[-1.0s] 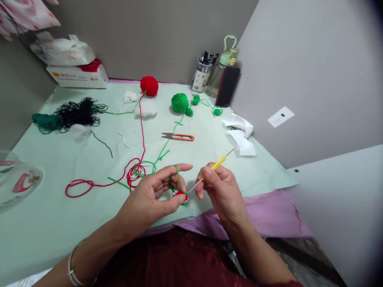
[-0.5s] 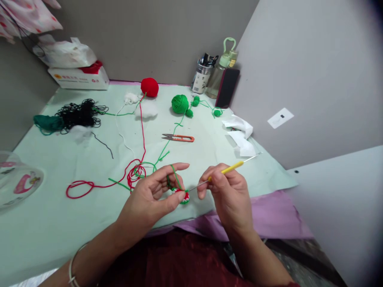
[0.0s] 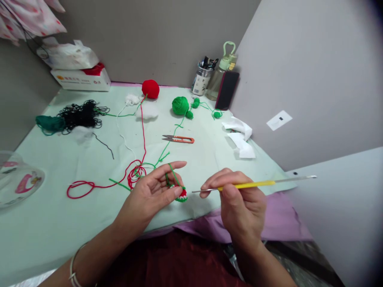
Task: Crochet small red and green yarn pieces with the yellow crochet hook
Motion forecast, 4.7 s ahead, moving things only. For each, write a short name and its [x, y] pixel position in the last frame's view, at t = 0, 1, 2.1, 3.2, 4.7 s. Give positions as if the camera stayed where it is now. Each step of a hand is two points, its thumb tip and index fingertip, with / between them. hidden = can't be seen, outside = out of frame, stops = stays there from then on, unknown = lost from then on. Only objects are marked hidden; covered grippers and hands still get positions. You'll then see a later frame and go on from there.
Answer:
yellow crochet hook: [248, 185] [238, 186] [238, 196] [221, 237] [225, 234]
small red, white and green crochet piece: [181, 194] [179, 192] [179, 190] [180, 186] [176, 183]
green yarn strand: [171, 168] [169, 169] [168, 169] [162, 162] [160, 162]
left hand: [184, 186]/[185, 164] [183, 186]/[184, 167] [183, 185]/[183, 166] [186, 184]/[170, 148] [180, 180]/[173, 158]
right hand: [224, 184]/[212, 187] [210, 184]/[202, 185] [204, 193]/[197, 188] [197, 204]/[187, 195] [193, 205]/[179, 203]

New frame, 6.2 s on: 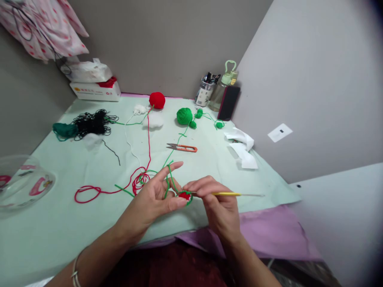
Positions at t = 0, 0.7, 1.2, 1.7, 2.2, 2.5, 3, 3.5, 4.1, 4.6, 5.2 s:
yellow crochet hook: [223, 194] [238, 187] [242, 194] [246, 224] [246, 228] [238, 241] [235, 235] [233, 230] [239, 222] [235, 210] [238, 222]
small red, white and green crochet piece: [185, 197] [199, 201] [194, 199] [187, 189] [187, 189] [186, 189] [185, 192] [177, 187] [183, 187] stops
green yarn strand: [169, 170] [184, 201] [182, 180] [178, 176] [175, 173] [175, 173] [181, 176] [173, 173] [178, 174] [175, 174] [178, 171]
left hand: [189, 197]/[184, 164] [173, 160]/[167, 197] [186, 210]/[182, 213] [192, 195]/[195, 181] [187, 190]/[191, 174] [193, 190]/[192, 167] [194, 195]/[195, 170] [177, 187]/[188, 176] [190, 190]/[190, 171] [184, 187]/[190, 174] [191, 185]/[189, 166]
right hand: [205, 195]/[198, 195] [222, 191]/[217, 195] [216, 196]/[209, 198] [207, 203]/[197, 201] [209, 205]/[197, 202] [201, 212]/[191, 202] [202, 213]/[191, 200] [203, 209]/[191, 202] [205, 204]/[197, 201] [205, 200]/[196, 196] [205, 203]/[197, 198]

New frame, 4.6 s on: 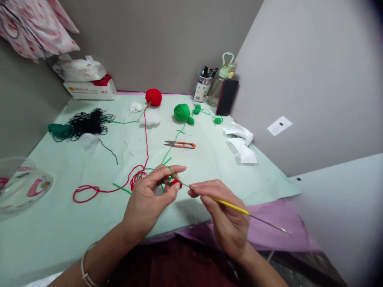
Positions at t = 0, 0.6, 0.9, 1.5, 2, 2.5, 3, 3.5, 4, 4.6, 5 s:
yellow crochet hook: [230, 206] [234, 217] [231, 211] [228, 189] [230, 190] [237, 213] [235, 234] [227, 256] [229, 254] [237, 196] [227, 186]
small red, white and green crochet piece: [174, 183] [177, 183] [175, 183] [176, 186] [177, 186] [178, 185] [176, 185] [176, 186] [180, 186] [183, 193] [183, 194]
green yarn strand: [171, 171] [174, 168] [174, 168] [175, 171] [174, 171] [174, 171] [173, 170] [176, 172] [177, 171] [180, 175] [181, 175]
left hand: [180, 184]/[186, 170] [186, 182]/[185, 163] [185, 183]/[186, 163] [185, 189]/[189, 165] [185, 186]/[188, 167] [186, 186]/[188, 167] [186, 187]/[187, 167] [185, 189]/[189, 169] [190, 187]/[190, 167] [187, 196]/[194, 172] [189, 198]/[195, 175]
right hand: [201, 196]/[192, 193] [201, 199]/[192, 194] [201, 197]/[191, 193] [206, 186]/[200, 186] [209, 188]/[202, 187] [208, 201]/[200, 198] [206, 211]/[189, 203] [205, 223]/[188, 214] [210, 224]/[188, 213] [212, 194]/[204, 194] [214, 187]/[208, 189]

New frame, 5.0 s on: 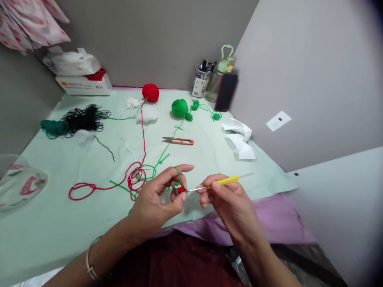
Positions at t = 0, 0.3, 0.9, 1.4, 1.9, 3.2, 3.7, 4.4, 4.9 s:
yellow crochet hook: [225, 181] [225, 183] [231, 196] [232, 187] [239, 195] [233, 197] [228, 189] [227, 191] [204, 222]
left hand: [186, 194]/[193, 170] [190, 194]/[195, 173] [193, 188]/[193, 174] [187, 183]/[187, 172] [187, 184]/[186, 172] [189, 185]/[189, 174] [186, 181]/[184, 166] [188, 182]/[186, 165] [188, 180]/[186, 162]
right hand: [212, 182]/[205, 185] [212, 184]/[206, 187] [203, 186]/[199, 185] [209, 183]/[201, 184] [212, 189]/[204, 189] [206, 190]/[199, 190] [201, 180]/[194, 179] [199, 181]/[195, 181] [187, 192]/[180, 183]

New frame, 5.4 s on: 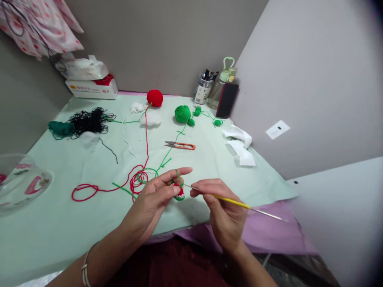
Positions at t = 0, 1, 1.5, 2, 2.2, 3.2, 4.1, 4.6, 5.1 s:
yellow crochet hook: [232, 202] [225, 190] [237, 196] [232, 196] [232, 196] [229, 188] [212, 200] [213, 197] [224, 198]
small red, white and green crochet piece: [179, 192] [184, 193] [179, 192] [179, 193] [179, 193] [184, 195] [185, 188] [187, 198] [195, 202]
green yarn strand: [177, 174] [173, 174] [169, 173] [170, 174] [170, 174] [172, 175] [175, 171] [173, 177] [172, 193]
left hand: [184, 186]/[190, 170] [189, 185]/[190, 172] [184, 182]/[186, 172] [184, 181]/[186, 177] [185, 182]/[187, 178] [189, 187]/[189, 177] [192, 184]/[188, 169] [171, 164]/[175, 167] unknown
right hand: [203, 193]/[197, 191] [204, 185]/[198, 184] [211, 188]/[205, 186] [208, 190]/[202, 189] [206, 189]/[201, 188] [206, 185]/[200, 185] [190, 189]/[190, 186] [187, 195]/[189, 193] [199, 198]/[201, 196]

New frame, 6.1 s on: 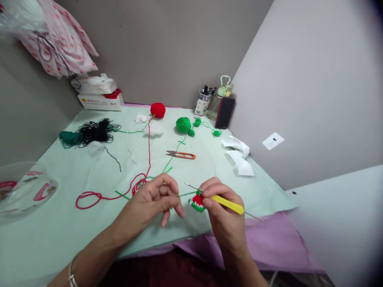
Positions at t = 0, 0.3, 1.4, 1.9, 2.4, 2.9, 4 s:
yellow crochet hook: [227, 203] [224, 205] [222, 206] [220, 201] [224, 217] [221, 196] [231, 211]
small red, white and green crochet piece: [197, 202] [195, 202] [190, 205] [187, 203] [181, 202] stops
green yarn strand: [181, 195] [180, 189] [180, 184] [173, 175] [176, 179] [173, 178] [172, 179]
left hand: [183, 198]/[178, 195] [175, 194]/[184, 202] [192, 201]/[191, 183] [188, 195]/[182, 166] [185, 190]/[186, 173] [187, 195]/[183, 171] [186, 193]/[183, 176]
right hand: [200, 198]/[204, 197] [197, 199]/[199, 198] [197, 193]/[189, 190] [198, 197]/[189, 194] [198, 203]/[190, 196] [206, 192]/[198, 193] [207, 203]/[198, 201]

